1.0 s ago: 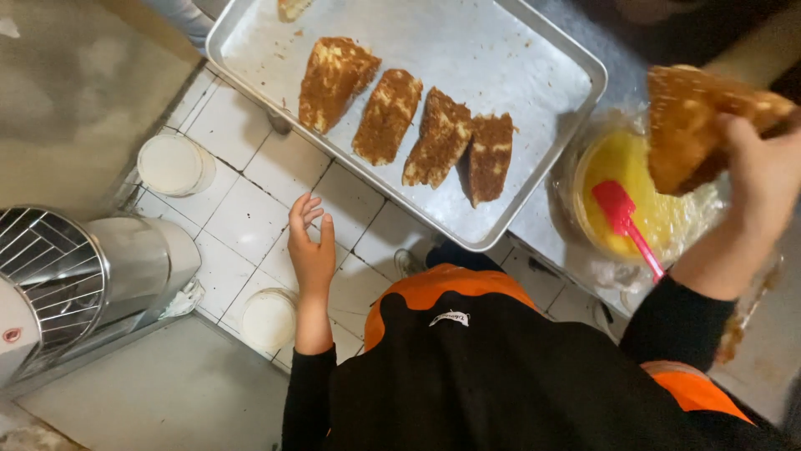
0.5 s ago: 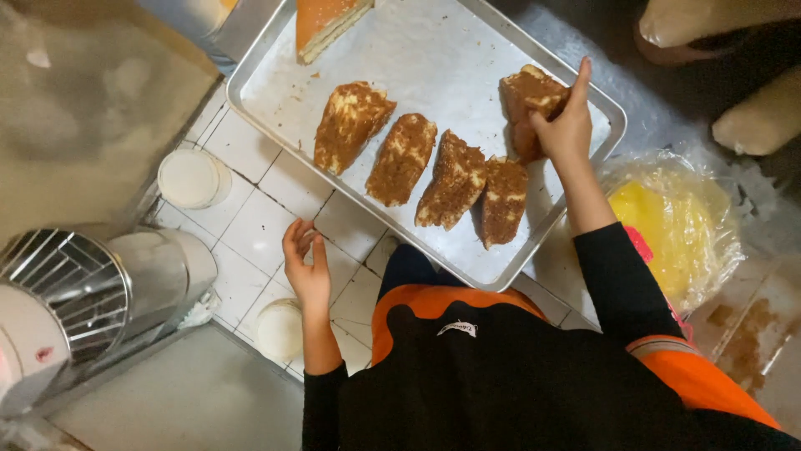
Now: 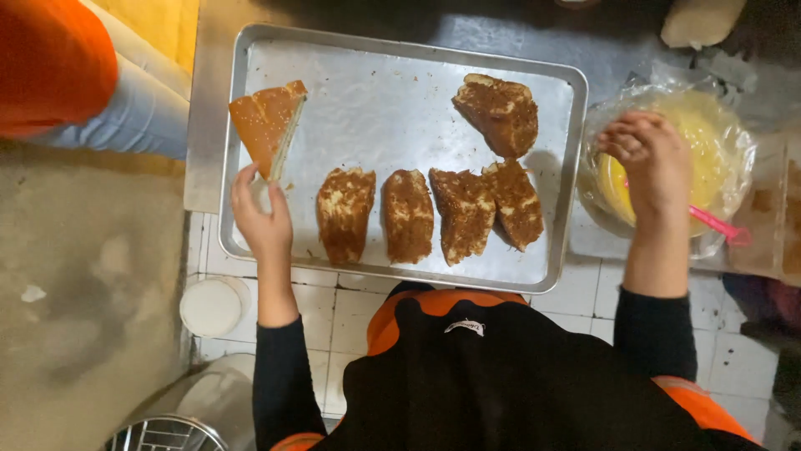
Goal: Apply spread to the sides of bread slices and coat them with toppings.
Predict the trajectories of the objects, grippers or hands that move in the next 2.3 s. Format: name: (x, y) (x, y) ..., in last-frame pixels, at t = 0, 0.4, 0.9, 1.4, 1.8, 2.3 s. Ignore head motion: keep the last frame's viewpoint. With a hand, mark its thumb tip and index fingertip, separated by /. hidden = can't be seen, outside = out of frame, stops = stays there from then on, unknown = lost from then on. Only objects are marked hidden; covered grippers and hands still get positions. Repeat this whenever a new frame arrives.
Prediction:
plain triangular sesame bread slice: (267, 123) (271, 114) (277, 124) (288, 121) (302, 130) (291, 125)
pink spatula: (695, 213) (675, 205) (672, 204) stops
left hand: (272, 186)/(262, 166) (252, 104)/(230, 108) (261, 117)/(235, 120) (283, 121)/(242, 110) (306, 132)/(258, 112) (285, 124)/(243, 112)
right hand: (634, 123)/(626, 119) (766, 242)/(754, 240) (734, 198)/(718, 202) (717, 192)/(710, 187) (717, 183)/(701, 180) (726, 190)/(707, 191)

